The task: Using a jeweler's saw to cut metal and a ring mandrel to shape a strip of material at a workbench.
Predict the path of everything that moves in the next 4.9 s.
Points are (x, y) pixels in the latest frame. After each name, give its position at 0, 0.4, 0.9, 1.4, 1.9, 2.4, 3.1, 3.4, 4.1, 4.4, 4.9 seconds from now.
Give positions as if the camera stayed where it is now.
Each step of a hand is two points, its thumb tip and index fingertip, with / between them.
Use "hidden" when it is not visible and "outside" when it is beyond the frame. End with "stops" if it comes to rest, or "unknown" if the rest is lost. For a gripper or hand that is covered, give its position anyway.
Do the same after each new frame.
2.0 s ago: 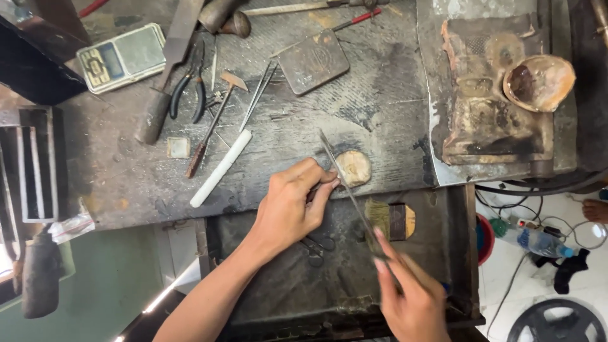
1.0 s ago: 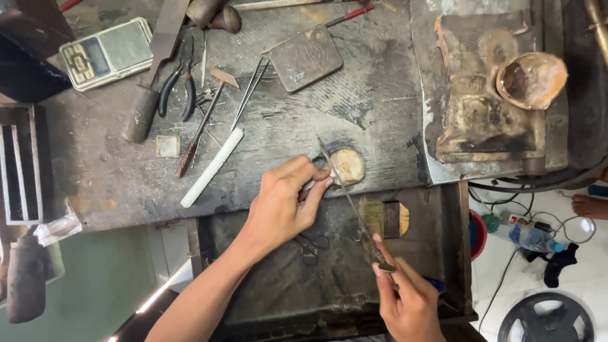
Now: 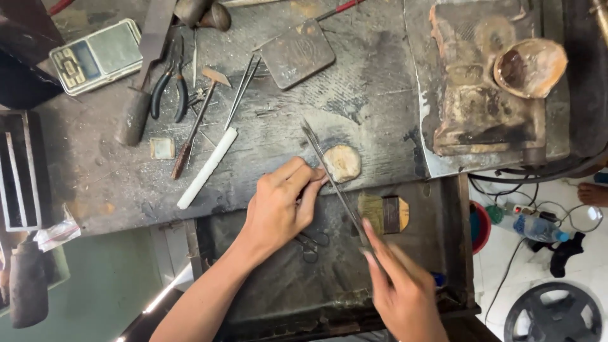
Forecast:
jeweler's saw with wooden handle: (343, 198) (355, 213) (338, 183) (346, 202) (340, 186) (342, 193) (344, 199) (339, 186) (393, 151) (389, 146) (395, 141)
thin flat metal strip: hidden hidden hidden hidden hidden hidden hidden hidden (319, 180) (318, 205) (307, 205)
left hand: (321, 178)/(318, 181) (322, 177)/(319, 180) (322, 177)/(319, 182) (321, 178)/(319, 179) (321, 178)/(319, 180) (323, 177)/(315, 186) (323, 177)/(315, 185) (323, 177)/(314, 186) (319, 185)/(323, 177) (319, 205)/(323, 203) (315, 211)/(312, 194)
right hand: (365, 260)/(365, 223) (379, 273)/(376, 246) (360, 239)/(357, 206) (370, 263)/(368, 229) (359, 240)/(357, 209) (363, 253)/(363, 219) (367, 260)/(367, 223) (362, 243)/(362, 211) (431, 199)/(443, 181) (424, 188)/(434, 170) (440, 204)/(462, 193)

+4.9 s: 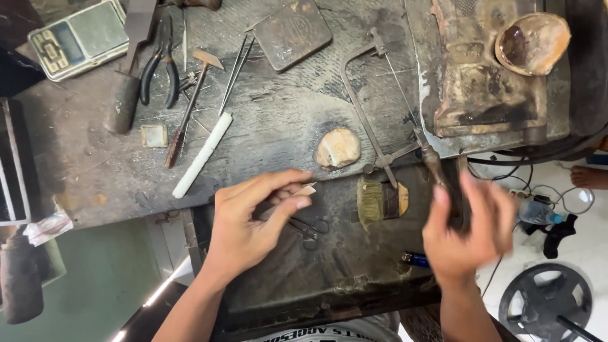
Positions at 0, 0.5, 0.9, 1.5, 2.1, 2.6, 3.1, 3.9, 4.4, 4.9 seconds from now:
thin flat metal strip: (304, 192) (302, 190) (308, 186) (305, 210) (321, 198) (329, 205) (283, 165) stops
tapered steel ring mandrel: hidden hidden hidden hidden hidden hidden hidden (590, 43) (573, 224) (330, 240)
left hand: (313, 197)/(310, 180) (308, 196)/(308, 184) (306, 198)/(302, 169) (308, 194)/(306, 168) (304, 194)/(308, 179) (307, 195)/(308, 191) (245, 168)/(242, 159) (246, 192)/(237, 232) (264, 232)/(267, 211) (286, 264)/(290, 240)
right hand: (439, 187)/(461, 176) (359, 194)/(365, 188) (355, 194)/(361, 185) (342, 210)/(343, 202) (334, 212)/(338, 210) (338, 217)/(342, 209) (546, 123)/(564, 105) (589, 95)/(568, 99) (516, 283)/(505, 273) (331, 292)/(335, 296)

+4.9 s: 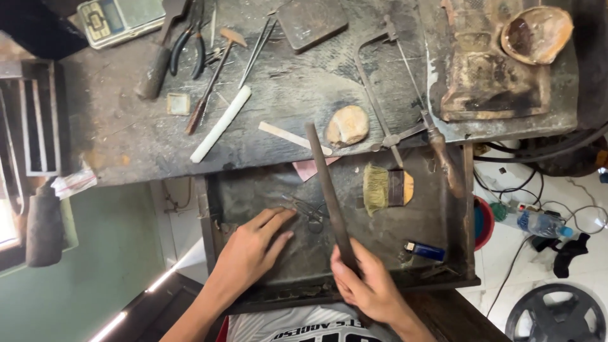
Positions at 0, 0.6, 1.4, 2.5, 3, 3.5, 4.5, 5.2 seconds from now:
thin flat metal strip: (295, 139) (295, 139) (306, 142) (373, 169) (373, 179) (367, 181) (355, 190) (342, 192)
tapered steel ring mandrel: (333, 209) (306, 215) stops
small clear plastic bag of parts: hidden hidden hidden (268, 184) (262, 198) (259, 189) (242, 171) hidden
left hand: (290, 234)/(295, 213) (259, 183)/(245, 175) (238, 181)/(239, 169) (288, 198)/(262, 175) (260, 189)/(256, 166) (242, 181)/(252, 173) (226, 179)/(232, 175) (259, 194)/(256, 193)
right hand: (332, 263)/(336, 268) (291, 248)/(296, 247) (330, 159)/(324, 152) (396, 179)/(406, 182) (399, 188)/(408, 187) (393, 189)/(402, 188) (379, 194)/(386, 192) (368, 192)/(374, 191)

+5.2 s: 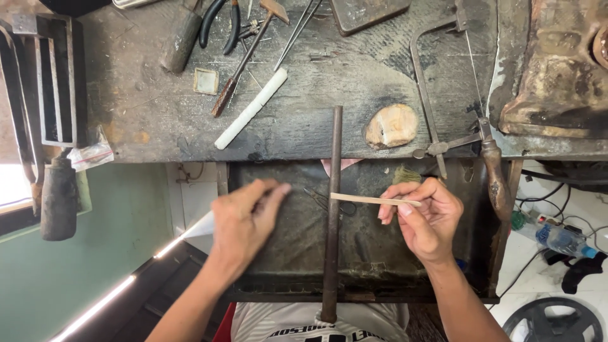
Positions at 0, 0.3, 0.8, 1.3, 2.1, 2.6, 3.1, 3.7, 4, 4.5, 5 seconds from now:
thin flat metal strip: (375, 200) (366, 197) (355, 199) (356, 202) (353, 195) (352, 200) (344, 202) (340, 201) stops
left hand: (284, 192)/(281, 189) (331, 200)/(324, 175) (328, 180)/(332, 177) (322, 188)/(337, 198) (332, 195)/(334, 185) (337, 201)/(339, 197) (329, 197)/(339, 212) (326, 195)/(340, 213) (326, 198)/(337, 214) (320, 183)/(337, 202) (322, 187)/(342, 205)
right hand: (403, 204)/(409, 203) (395, 199)/(399, 199) (377, 195)/(382, 192) (361, 204)/(367, 199) (365, 186)/(362, 190) (351, 202)/(354, 197) (352, 205)/(343, 185) (347, 205)/(339, 193) (345, 204)/(340, 197) (339, 202)/(335, 195) (335, 201)/(332, 197)

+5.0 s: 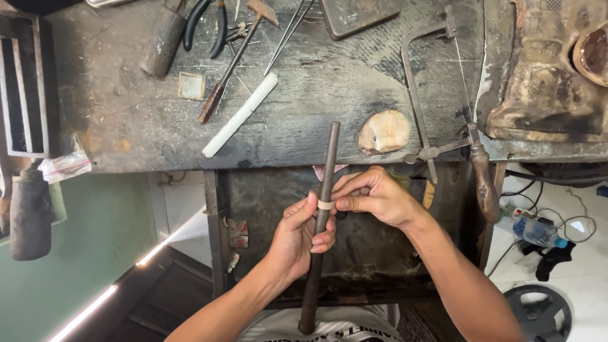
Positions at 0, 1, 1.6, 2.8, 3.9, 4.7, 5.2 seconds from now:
jeweler's saw with wooden handle: (448, 112) (448, 112) (448, 112) (448, 112) (448, 112) (448, 112) (480, 83)
thin flat metal strip: (327, 205) (332, 211) (299, 206) (303, 207) (307, 208) (322, 214) (324, 214)
left hand: (314, 192)/(334, 210) (329, 215)/(321, 214) (321, 210)/(336, 202) (323, 206)/(337, 206) (324, 209)/(331, 219) (324, 210)/(340, 206) (322, 211)/(336, 208)
right hand: (328, 206)/(325, 202) (337, 217)/(335, 202) (331, 210)/(308, 201) (331, 196)/(308, 193) (328, 197)/(312, 200) (440, 187)/(441, 179) (497, 135)/(515, 118)

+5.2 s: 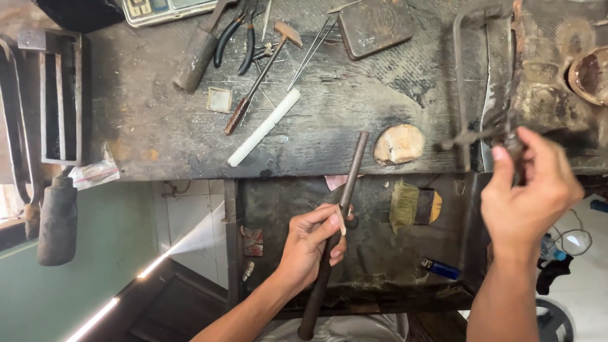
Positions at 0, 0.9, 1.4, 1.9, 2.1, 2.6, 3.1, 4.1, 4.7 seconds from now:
jeweler's saw with wooden handle: (486, 100) (474, 78) stops
thin flat metal strip: (341, 221) (361, 223) (337, 223) (346, 192) (349, 187) (359, 190) (357, 208) (364, 205) (369, 212)
tapered steel ring mandrel: (334, 237) (339, 239) (334, 236) (347, 211) (353, 202) (362, 196) (368, 198) (362, 201) (363, 205)
small hammer with wooden handle: (258, 79) (252, 97) (309, 87) (427, 218) (418, 218) (402, 215) (404, 220) (422, 251) (446, 259)
left hand: (340, 218)/(352, 216) (341, 215)/(335, 225) (334, 203)/(352, 216) (340, 177)/(363, 188) (344, 171)/(370, 181) (356, 173)/(380, 187) (359, 177)/(383, 190) (359, 181)/(382, 194) (360, 185)/(380, 199)
right hand: (503, 147)/(519, 132) (244, 80)/(275, 96) (311, 91)/(312, 120) (420, 230)/(410, 217) (420, 229)/(413, 214) (414, 227)/(410, 214) (429, 240)/(427, 229) (426, 247)/(419, 236) (428, 255)/(429, 235)

